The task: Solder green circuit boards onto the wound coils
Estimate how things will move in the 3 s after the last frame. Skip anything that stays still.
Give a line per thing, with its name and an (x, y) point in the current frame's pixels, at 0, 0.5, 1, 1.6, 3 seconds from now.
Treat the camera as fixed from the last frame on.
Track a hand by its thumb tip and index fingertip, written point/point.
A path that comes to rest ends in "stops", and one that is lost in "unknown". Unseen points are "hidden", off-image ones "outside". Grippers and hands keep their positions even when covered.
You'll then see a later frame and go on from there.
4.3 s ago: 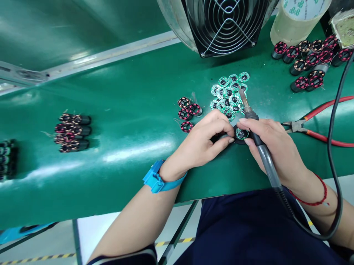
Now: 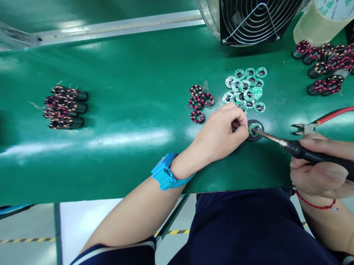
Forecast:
soldering iron: hidden hidden hidden (274, 140) (279, 149)

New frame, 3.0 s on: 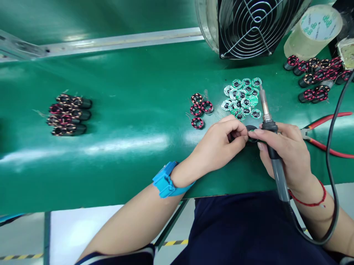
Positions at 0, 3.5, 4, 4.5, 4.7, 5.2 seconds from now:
soldering iron: (274, 152) (303, 152) (299, 149) (295, 146) (294, 145) (276, 143)
left hand: (243, 138)/(247, 141) (239, 135)/(243, 141) (239, 135)/(243, 140) (239, 135)/(243, 141) (239, 136)/(243, 141) (245, 141)/(251, 134)
right hand: (259, 147)/(250, 133) (313, 162)/(303, 134) unknown

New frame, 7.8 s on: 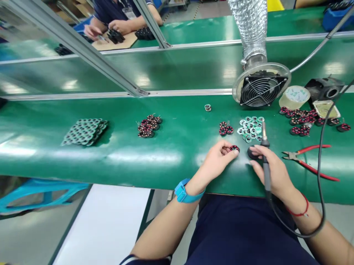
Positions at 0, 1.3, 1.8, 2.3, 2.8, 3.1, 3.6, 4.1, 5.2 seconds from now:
soldering iron: (266, 163) (275, 152) (270, 155) (271, 145) (278, 148) (267, 151) (264, 152) (263, 152) hidden
red wound coil: (235, 149) (259, 146) (253, 149) (253, 150) (253, 151) (251, 150) (251, 149) hidden (252, 149)
round green circuit board: hidden hidden hidden (258, 143) (261, 148) (253, 151) (253, 151) hidden (253, 151)
left hand: (238, 151)/(233, 149) (235, 130)/(233, 136) (248, 140)/(250, 138) (259, 140)/(252, 141) (252, 156)/(254, 151) (247, 156)/(252, 150) (247, 149)/(248, 152) (250, 151)/(251, 153) (245, 150)/(247, 153)
right hand: (252, 163)/(252, 148) (260, 156)/(260, 142) (259, 156)/(256, 143) (255, 149)/(258, 132) (263, 156)/(266, 137) (255, 159)/(255, 141) (254, 156)/(251, 140) (254, 153)/(250, 139) unknown

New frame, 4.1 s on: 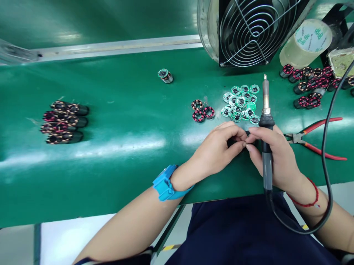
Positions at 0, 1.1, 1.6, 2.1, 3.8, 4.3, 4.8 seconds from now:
soldering iron: (267, 147) hidden hidden (303, 148) (294, 165) hidden hidden
left hand: (244, 142)/(246, 145) (237, 141)/(240, 145) stops

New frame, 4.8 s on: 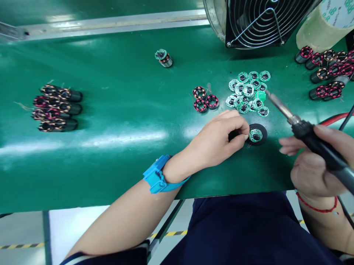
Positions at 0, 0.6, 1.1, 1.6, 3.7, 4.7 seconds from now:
soldering iron: hidden (275, 146) (287, 154) (280, 159) (325, 148) (275, 141)
left hand: (242, 135)/(245, 141) (244, 137)/(249, 141) (251, 139)/(251, 144) (244, 136)/(247, 140) (241, 136)/(245, 142) (243, 144)/(244, 146)

